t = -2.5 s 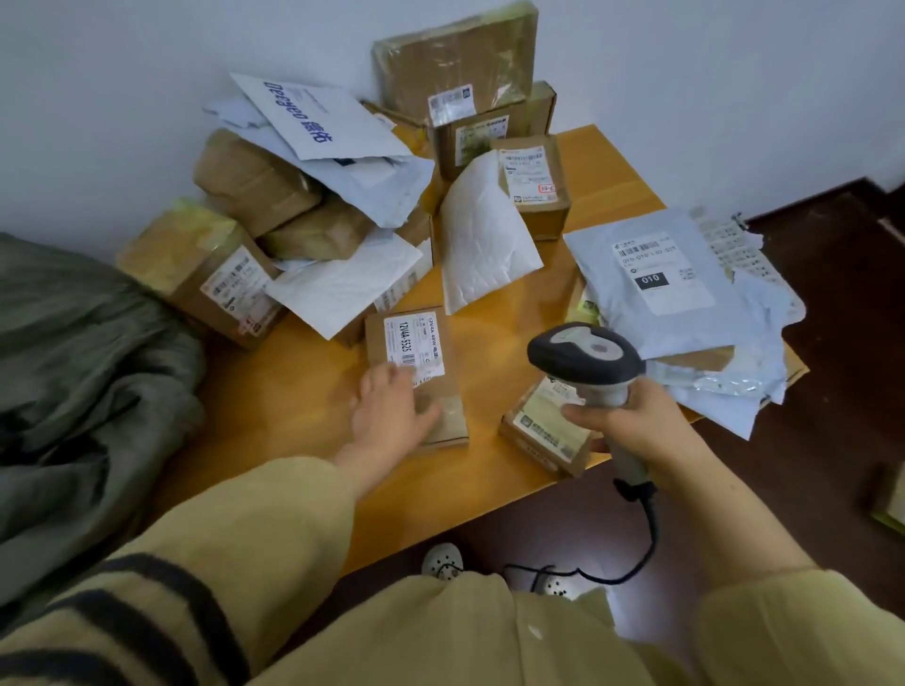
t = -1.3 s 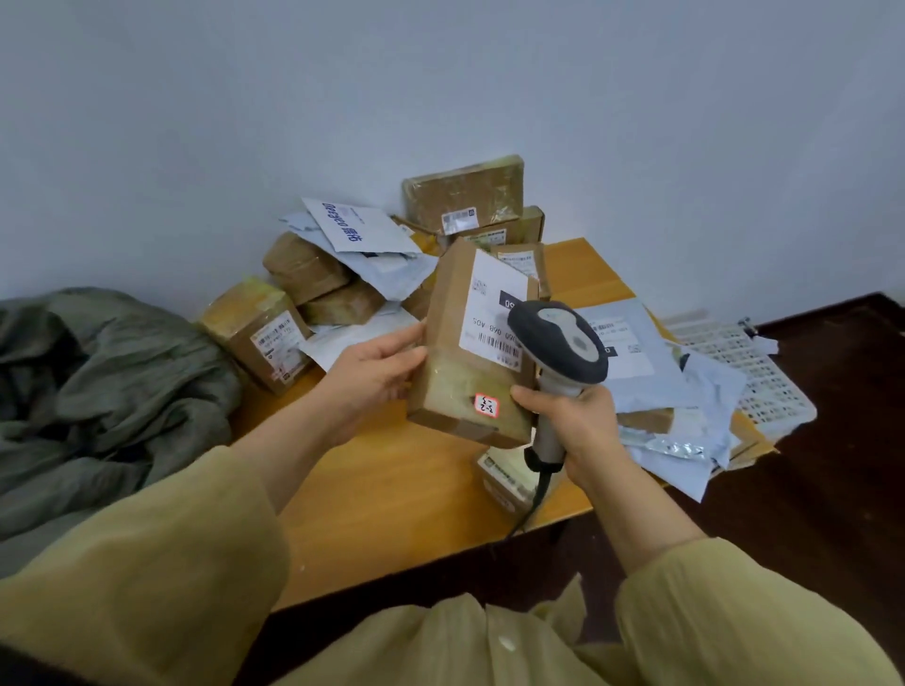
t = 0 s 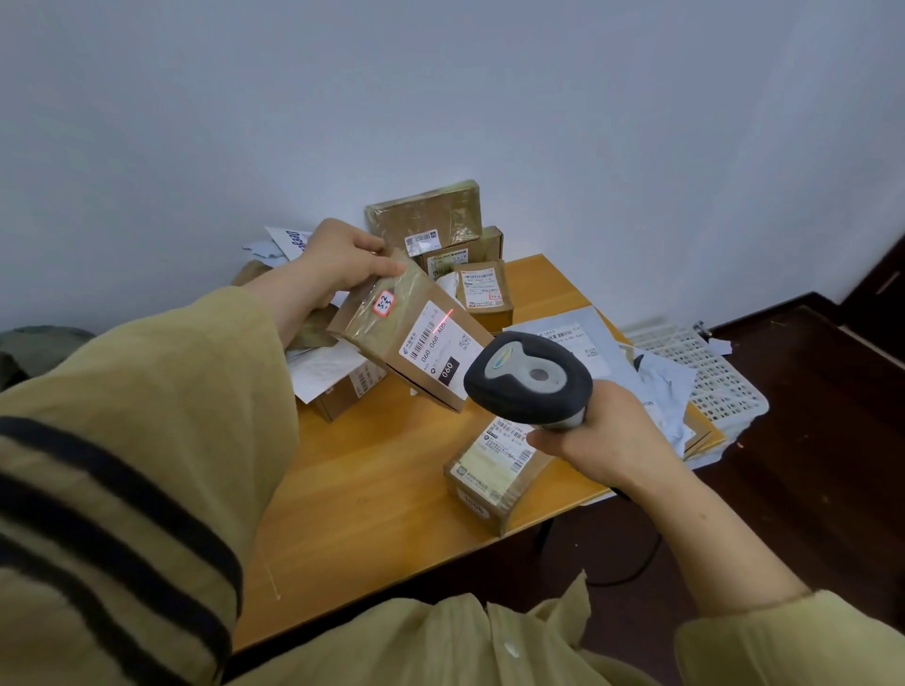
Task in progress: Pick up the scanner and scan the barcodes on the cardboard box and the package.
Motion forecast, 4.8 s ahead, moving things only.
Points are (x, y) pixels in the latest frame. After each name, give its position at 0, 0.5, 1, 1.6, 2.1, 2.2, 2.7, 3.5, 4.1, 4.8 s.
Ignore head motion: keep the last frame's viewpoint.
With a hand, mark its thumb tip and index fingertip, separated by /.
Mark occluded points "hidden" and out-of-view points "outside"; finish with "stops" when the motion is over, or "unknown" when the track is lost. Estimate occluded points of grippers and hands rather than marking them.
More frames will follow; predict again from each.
handheld barcode scanner: (534, 388) (532, 390) (530, 387) (514, 429) (465, 388) (458, 381) (478, 366) (502, 385) (518, 373) (520, 370)
taped cardboard box with 060 label: (413, 331) (411, 334) (409, 342) (410, 449) stops
white mailer with yellow logo: (322, 369) (322, 369) (322, 369) (328, 357) (335, 339) (337, 330) (345, 299) (389, 335) (393, 335) (397, 334)
left hand: (406, 271)/(385, 248) (402, 275)/(381, 255) (382, 296)/(355, 275) (360, 401)/(349, 376) (293, 356)/(304, 350) (293, 333)/(303, 326) (284, 275)/(284, 276) (350, 306)/(347, 290) (357, 300)/(354, 284) (362, 298)/(359, 282)
right hand: (530, 431)/(536, 416) (531, 434)/(545, 425) (508, 431)/(520, 418) (493, 460)/(504, 443) (444, 417)/(455, 409) (436, 413)/(448, 405) (444, 389)/(461, 370) (464, 415)/(480, 419) (471, 406)/(494, 411) (475, 404)/(496, 408)

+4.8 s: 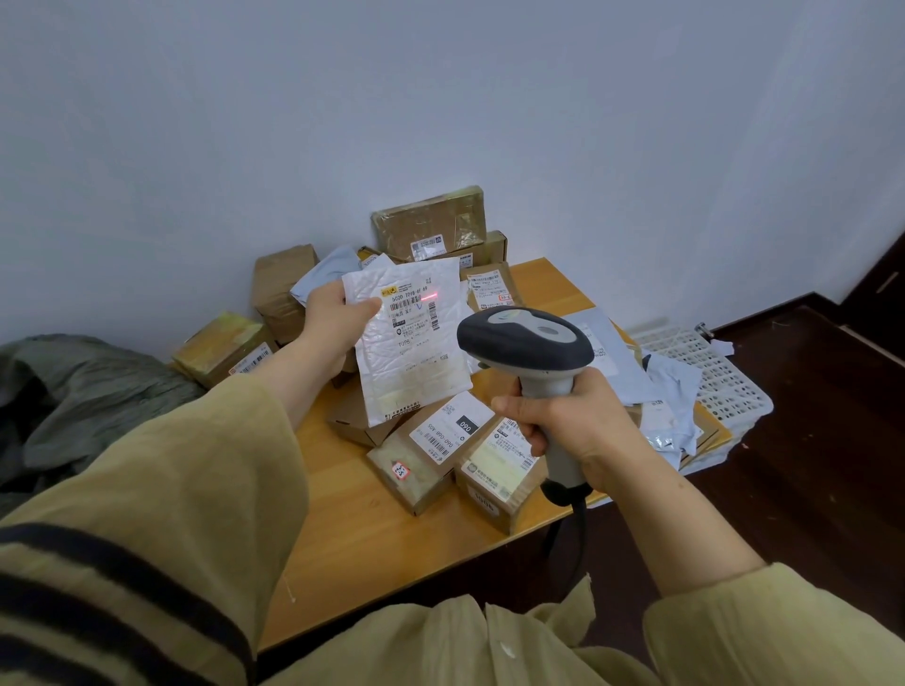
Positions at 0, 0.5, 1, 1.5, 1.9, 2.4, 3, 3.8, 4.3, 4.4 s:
handheld barcode scanner: (537, 368) (552, 369) (541, 440) (516, 409) (492, 404) (452, 409) (451, 393) (530, 370) (517, 372) (505, 379)
white mailer with yellow logo: (409, 337) (439, 368) (485, 472) stops
flat brown cardboard box: (356, 416) (356, 416) (356, 416) (368, 356) (350, 371) (325, 391) (296, 386) (455, 335) (377, 332) (374, 337)
left hand: (377, 302)/(373, 286) (399, 341)/(394, 326) (408, 422)/(380, 386) (394, 423)/(370, 363) (370, 423)/(343, 405) (361, 464)/(307, 418) (332, 408)/(315, 424) (427, 381)/(419, 322) (390, 245)/(365, 229) (397, 245)/(374, 229)
right hand: (493, 403)/(515, 406) (510, 395)/(525, 395) (512, 462)/(523, 454) (492, 438)/(506, 437) (469, 431)/(481, 432) (430, 437)/(441, 437) (419, 414)/(428, 407) (486, 381)/(497, 365) (483, 406)/(507, 419) (479, 423)/(500, 423)

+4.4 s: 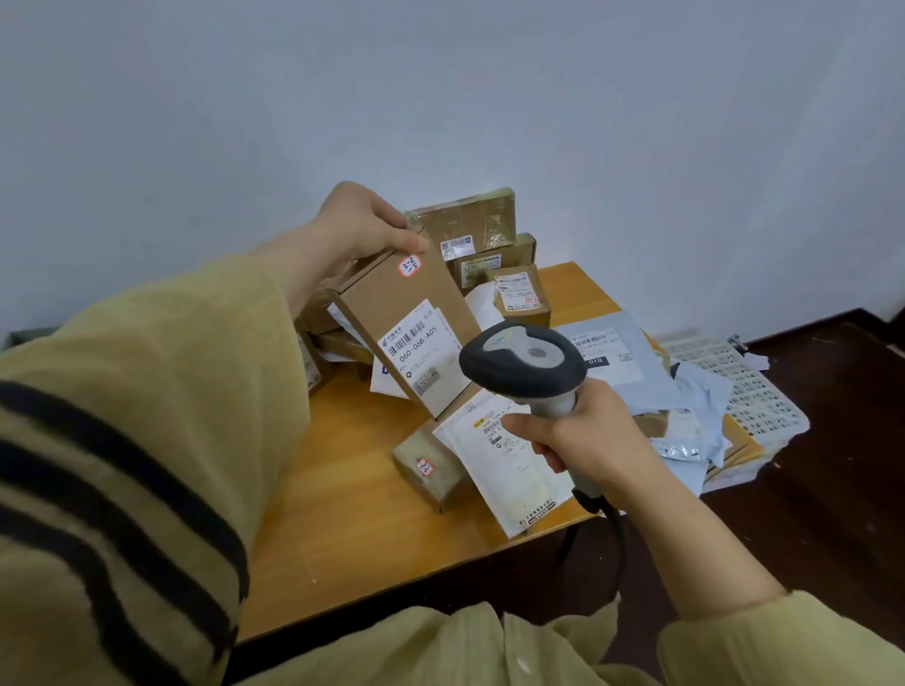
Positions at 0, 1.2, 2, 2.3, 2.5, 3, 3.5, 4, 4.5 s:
handheld barcode scanner: (532, 375) (548, 394) (635, 417) (613, 431) (602, 427) (548, 391) (649, 372) (666, 378) (669, 365)
flat brown cardboard box: (410, 325) (431, 327) (491, 379) (545, 414) (538, 423) stops
white Deeyeo envelope: (387, 379) (387, 379) (387, 379) (387, 379) (387, 379) (413, 327) (470, 287) (530, 297) (545, 289)
left hand: (431, 242)/(410, 226) (444, 247)/(420, 236) (432, 350)/(419, 351) (486, 408)/(480, 406) (471, 389)/(459, 385) (394, 379)/(378, 373) (490, 388)/(497, 381) (490, 358)/(466, 320) (476, 332)/(468, 300)
right hand: (504, 416)/(524, 418) (528, 441)/(539, 422) (588, 426)/(602, 416) (570, 438)/(588, 420) (565, 439)/(582, 424) (510, 409)/(525, 400) (603, 358)/(619, 366) (607, 391)/(629, 386) (610, 375)/(634, 371)

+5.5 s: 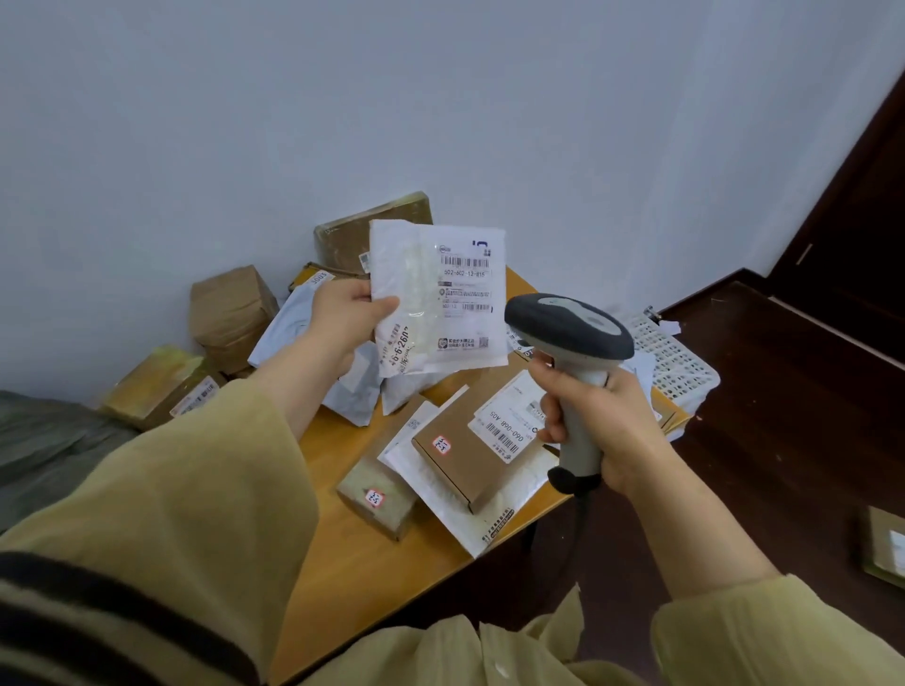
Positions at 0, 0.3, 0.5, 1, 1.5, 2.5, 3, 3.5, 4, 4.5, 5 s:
handheld barcode scanner: (574, 362) (565, 361) (566, 362) (570, 368) (566, 368) (589, 378) (548, 403) (454, 382) (425, 371) (473, 353) (514, 354)
white Deeyeo envelope: (438, 297) (427, 294) (424, 294) (422, 291) (419, 294) (454, 348) (475, 378) stops
pale blue poly mailer with 060 label: (300, 337) (300, 337) (300, 337) (300, 337) (300, 337) (300, 337) (300, 337) (298, 337) (279, 326) (324, 315) (354, 312)
left hand: (395, 302)/(394, 291) (386, 300)/(383, 291) (382, 300)/(381, 292) (378, 298)/(377, 287) (378, 300)/(376, 289) (412, 352)/(412, 350) (388, 385)/(348, 373) (303, 377)/(294, 385) (263, 341)/(264, 340) (284, 303)/(280, 298) (309, 292)/(307, 289)
right hand: (529, 366)/(530, 372) (517, 392)/(530, 384) (519, 396)/(534, 389) (520, 400)/(541, 400) (520, 402)/(538, 400) (540, 397)/(549, 388) (507, 423)/(516, 416) (417, 403)/(423, 397) (383, 399)/(394, 394) (421, 390)/(441, 391) (460, 395)/(478, 389)

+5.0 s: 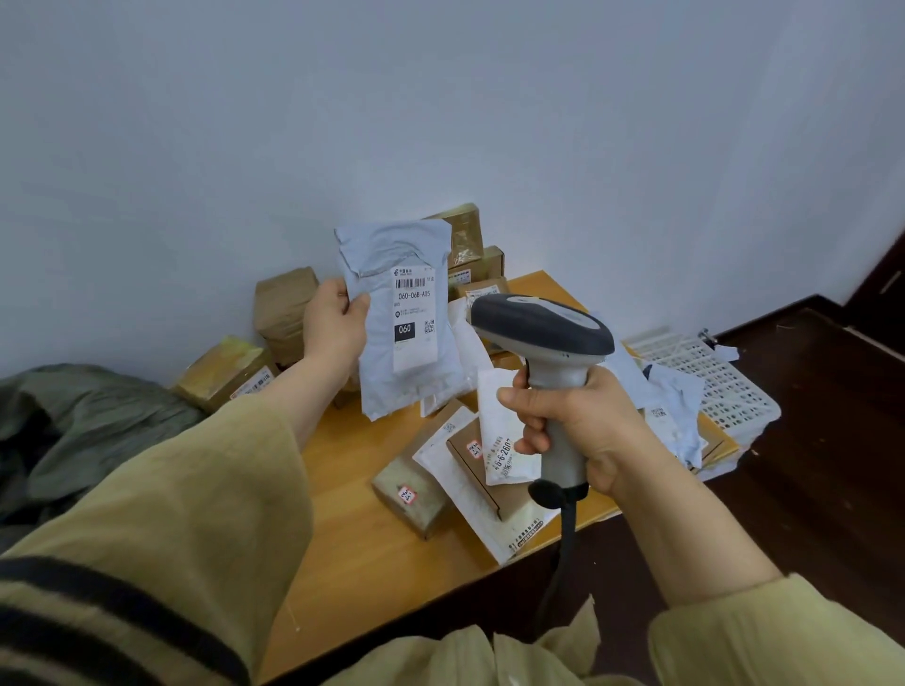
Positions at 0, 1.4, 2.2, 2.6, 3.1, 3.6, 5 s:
handheld barcode scanner: (552, 362) (496, 371) (391, 338) (385, 330) (388, 324) (399, 342) (455, 404)
pale blue poly mailer with 060 label: (402, 314) (564, 408) stops
chunky taped brown cardboard box: (286, 311) (286, 311) (281, 300) (279, 297) (286, 291) (329, 351) (333, 350)
left hand: (362, 294)/(360, 290) (388, 385)/(348, 381) (311, 304)/(248, 299) (339, 292)/(273, 282) (304, 274)/(264, 285) (308, 349)/(330, 354) (316, 317)/(278, 320)
right hand: (496, 398)/(514, 393) (450, 386)/(455, 383) (351, 350)/(361, 349) (345, 345)/(359, 345) (351, 337)/(362, 337) (358, 348)/(372, 340) (414, 425)/(426, 433)

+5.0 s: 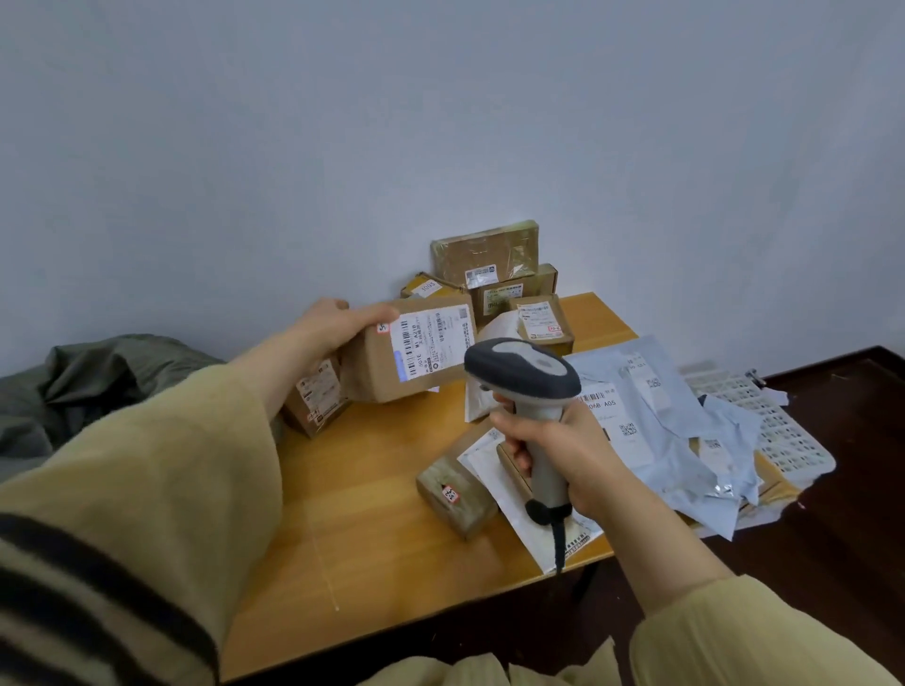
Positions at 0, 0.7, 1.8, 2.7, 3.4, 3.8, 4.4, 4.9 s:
handheld barcode scanner: (532, 403) (534, 419) (551, 406) (536, 407) (559, 427) (537, 403) (549, 385) (567, 374)
chunky taped brown cardboard box: (409, 344) (394, 363) (402, 359) (397, 365) (389, 433) (402, 425) (431, 414) hidden
left hand: (400, 310)/(357, 311) (417, 297)/(393, 301) (430, 292)/(402, 298) (424, 299)/(394, 306) (396, 441)/(340, 418) (401, 459)/(349, 410) (449, 404)/(402, 381) (533, 381)/(546, 370)
right hand: (491, 419)/(500, 429) (512, 475)/(520, 457) (542, 455)/(551, 442) (531, 454)/(537, 436) (528, 449)/(533, 448) (506, 417)/(513, 415) (515, 392)/(520, 394) (535, 376)/(540, 377)

